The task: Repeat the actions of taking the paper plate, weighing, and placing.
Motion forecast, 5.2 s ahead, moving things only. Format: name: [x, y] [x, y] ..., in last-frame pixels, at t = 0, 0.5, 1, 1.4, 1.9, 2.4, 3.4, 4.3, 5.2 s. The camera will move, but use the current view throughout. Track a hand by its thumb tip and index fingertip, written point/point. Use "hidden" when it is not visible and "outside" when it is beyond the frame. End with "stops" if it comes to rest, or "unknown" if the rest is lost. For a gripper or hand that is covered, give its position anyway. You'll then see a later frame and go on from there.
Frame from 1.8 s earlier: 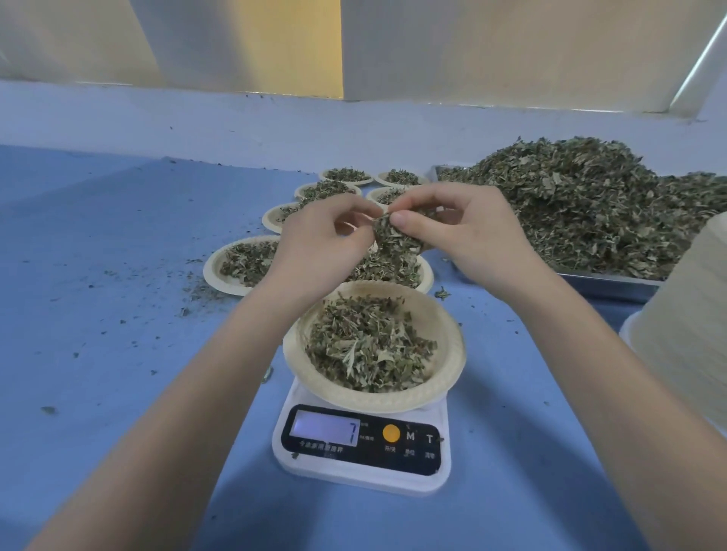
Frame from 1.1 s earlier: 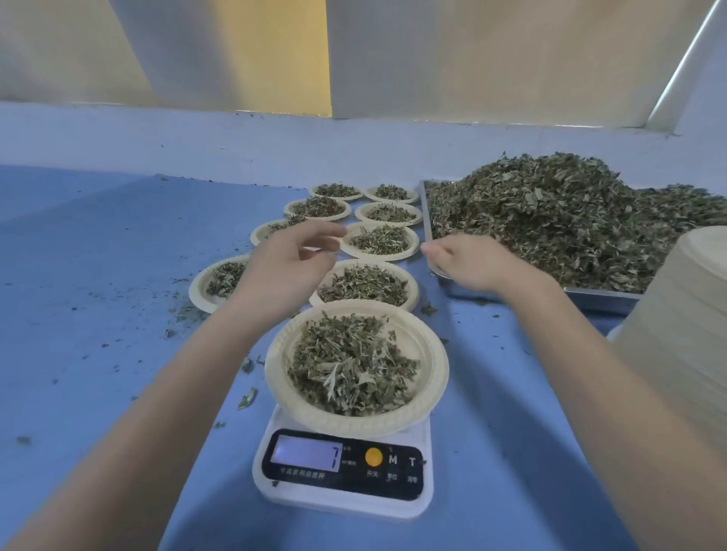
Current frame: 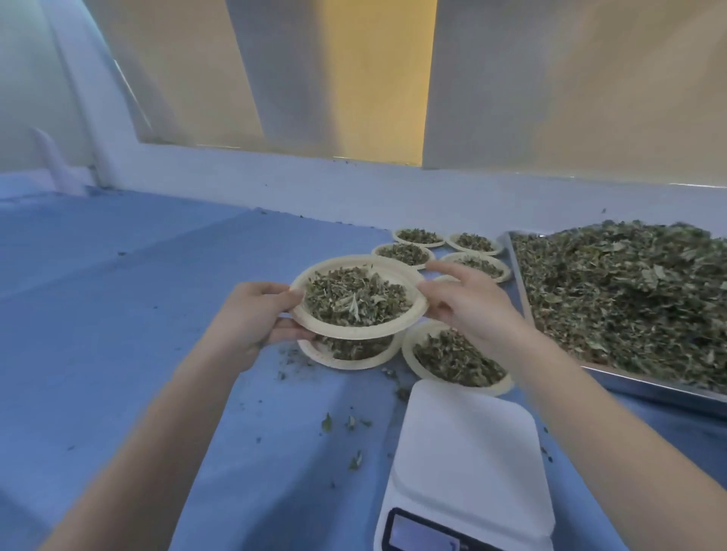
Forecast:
paper plate of dried leaves: [359, 296] [276, 422] [283, 429] stops
paper plate: hidden hidden hidden outside outside outside [470, 420] [471, 428] [471, 428]
left hand: [302, 294]/[306, 299] [209, 416]/[209, 406] [248, 351]/[245, 342] [623, 283]/[637, 297] outside outside [409, 377]/[403, 353] [389, 357]/[398, 355] [575, 315]/[582, 301]
right hand: [419, 286]/[421, 264] [351, 407]/[352, 387] [351, 371]/[358, 366] [663, 292]/[690, 312] outside outside [535, 399]/[538, 415] [550, 368]/[542, 348] [613, 324]/[635, 324]

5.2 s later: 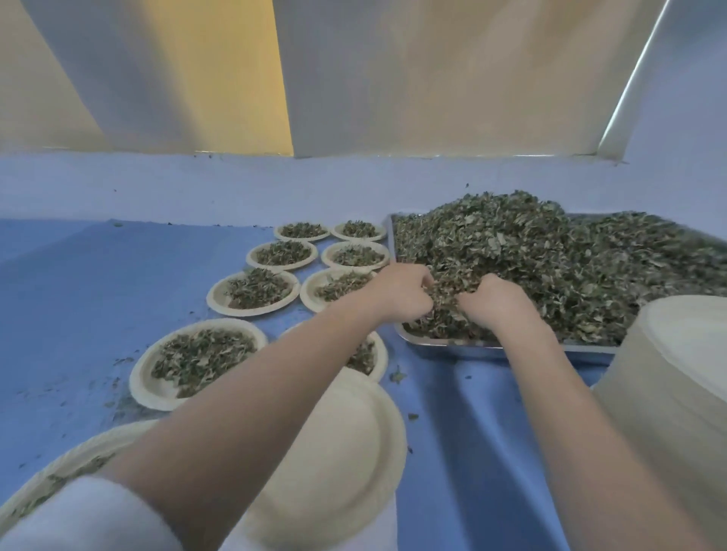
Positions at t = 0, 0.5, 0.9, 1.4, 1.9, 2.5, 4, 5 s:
paper plate: [324, 457] [324, 457] [324, 457] [324, 457] [324, 457] [324, 457] [318, 411] [197, 243]
handful of dried leaves: hidden [441, 300] [444, 324] [450, 294] [424, 259] [294, 448] [302, 415] [191, 239]
left hand: [423, 296]/[432, 280] [421, 322]/[422, 291] [417, 330]/[431, 315] [431, 304]/[440, 274] [405, 276]/[424, 230] [267, 398]/[302, 333] [220, 417]/[238, 375] [144, 253]/[149, 258]
right hand: [463, 295]/[483, 292] [440, 311]/[448, 292] [442, 343]/[434, 327] [439, 309]/[439, 287] [425, 266]/[424, 243] [321, 373]/[332, 349] [381, 397]/[391, 418] [204, 261]/[214, 256]

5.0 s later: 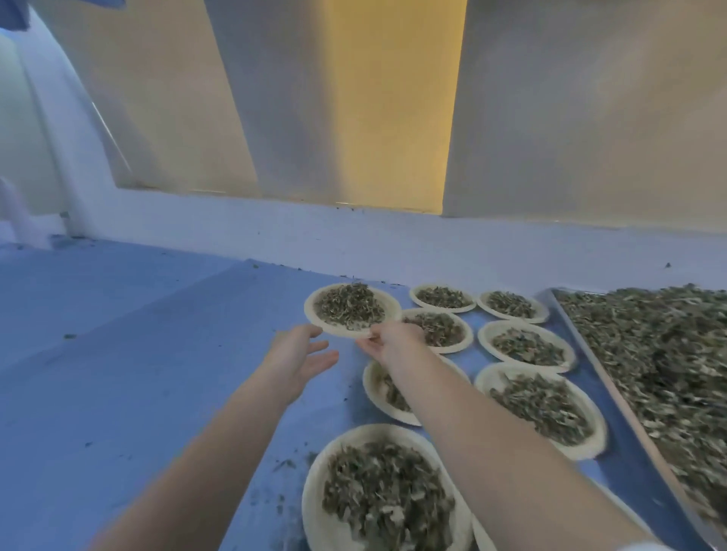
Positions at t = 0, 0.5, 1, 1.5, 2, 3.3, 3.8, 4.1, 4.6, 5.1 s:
paper plate: [352, 309] [366, 294] [376, 284] stops
handful of dried leaves: [349, 306] [362, 291] [372, 280] [380, 281] stops
left hand: [318, 329]/[316, 330] [302, 324]/[306, 322] [323, 311]/[325, 307] [324, 297]/[331, 294] [671, 431]/[720, 450] unknown

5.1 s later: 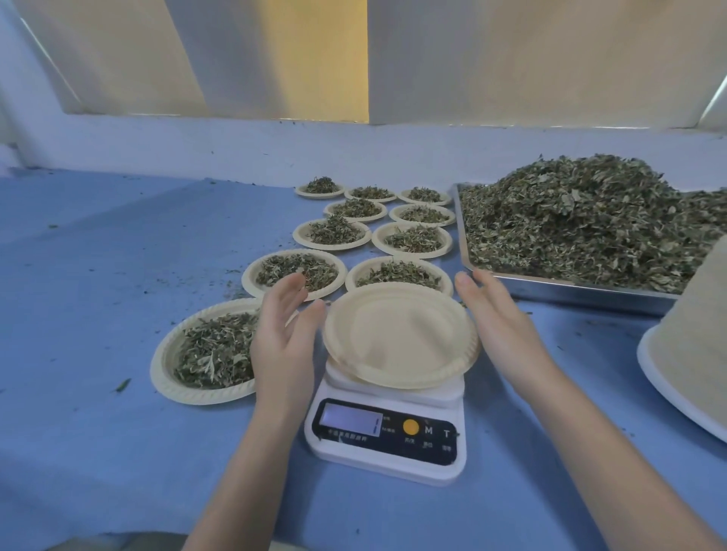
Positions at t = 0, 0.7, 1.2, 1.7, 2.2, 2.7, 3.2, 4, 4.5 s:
handful of dried leaves: hidden hidden hidden hidden hidden [496, 247] [509, 285] [480, 193] [420, 325]
left hand: [317, 301]/[307, 270] [331, 294]/[325, 258] [318, 301]/[310, 263] [373, 275]/[369, 233] [492, 250]/[489, 231] [477, 253]/[478, 239] [486, 277]/[491, 260] [456, 224]/[466, 210] [376, 281]/[402, 245]
right hand: [464, 269]/[472, 255] [443, 423]/[478, 282] [449, 339]/[509, 260] [495, 281]/[513, 234] [504, 243]/[521, 233] [500, 232]/[492, 233] [502, 288]/[495, 271] [469, 223]/[461, 197] [434, 314]/[414, 267]

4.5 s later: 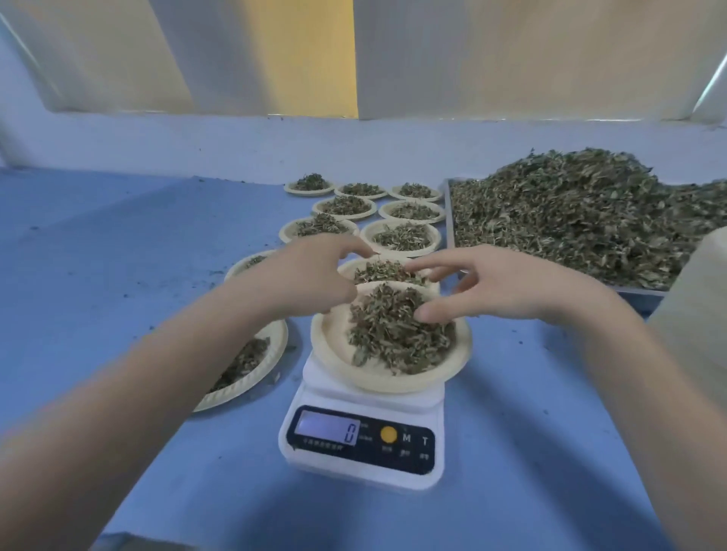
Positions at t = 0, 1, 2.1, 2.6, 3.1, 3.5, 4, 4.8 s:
paper plate: [391, 336] [392, 334] [247, 191] [277, 205] stops
handful of dried leaves: [398, 329] [397, 328] [245, 186] [276, 202] [287, 199] stops
left hand: [355, 284]/[382, 246] [352, 290]/[324, 260] [202, 175]/[187, 176] [252, 209]/[253, 207] [235, 184]/[229, 188] [277, 141]/[267, 136] [641, 184]/[689, 162] [722, 190]/outside
right hand: [410, 318]/[394, 269] [427, 287]/[428, 279] [271, 189]/[268, 185] [280, 204]/[283, 208] [262, 193]/[259, 196] [284, 161]/[279, 154] [660, 146]/[636, 181] outside

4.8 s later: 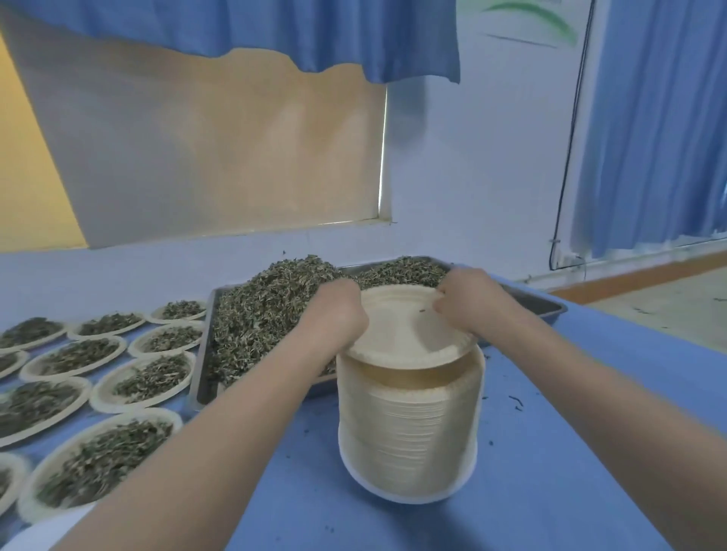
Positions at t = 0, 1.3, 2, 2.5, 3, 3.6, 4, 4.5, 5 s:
paper plate: [406, 325] [128, 533] stops
handful of dried leaves: hidden hidden hidden hidden hidden [254, 344] [215, 325] [54, 508] outside
left hand: [337, 310]/[350, 315] outside outside [207, 358]/[216, 323] [225, 368]/[229, 336] [235, 358]/[226, 322] [199, 324]/[229, 322] [10, 485]/[46, 479] outside
right hand: [448, 297]/[449, 310] [145, 427]/[184, 395] [164, 434]/[180, 397] [203, 359]/[217, 322] [223, 383]/[229, 358] [252, 339]/[271, 321] [219, 322]/[223, 307] [55, 533]/[49, 455] [24, 529]/[33, 451]

